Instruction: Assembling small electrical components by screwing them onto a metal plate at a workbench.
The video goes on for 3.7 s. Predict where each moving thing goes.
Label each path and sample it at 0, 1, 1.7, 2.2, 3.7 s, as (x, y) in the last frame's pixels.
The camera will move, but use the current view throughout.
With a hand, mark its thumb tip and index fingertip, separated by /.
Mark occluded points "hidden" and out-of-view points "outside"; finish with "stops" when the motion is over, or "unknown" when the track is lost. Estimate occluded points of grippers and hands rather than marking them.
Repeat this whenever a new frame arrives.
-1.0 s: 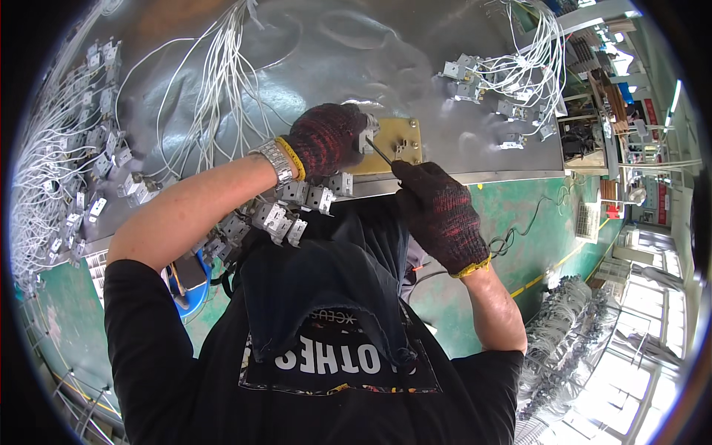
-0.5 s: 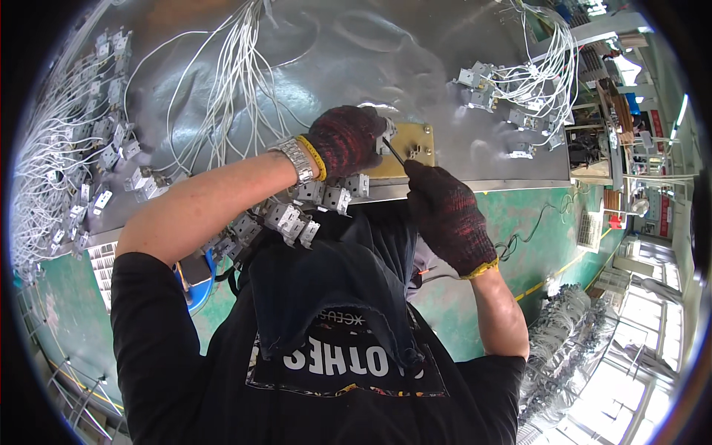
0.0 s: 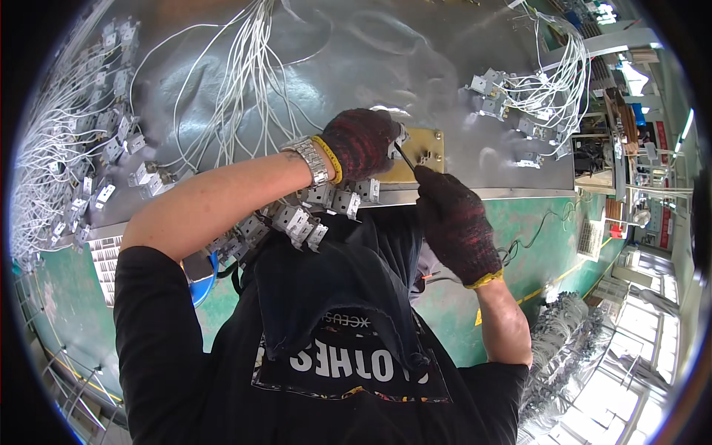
thin metal screwdriver: (406, 158) (446, 127) (454, 141) (461, 139) (439, 115)
left hand: (388, 165)/(391, 138) (373, 169)/(380, 134) (406, 177)/(423, 172) (381, 152)/(401, 137) (238, 98)/(207, 76)
right hand: (426, 198)/(419, 170) (434, 164)/(449, 137) (373, 174)/(371, 144) (309, 224)/(303, 180) (423, 156)/(407, 141)

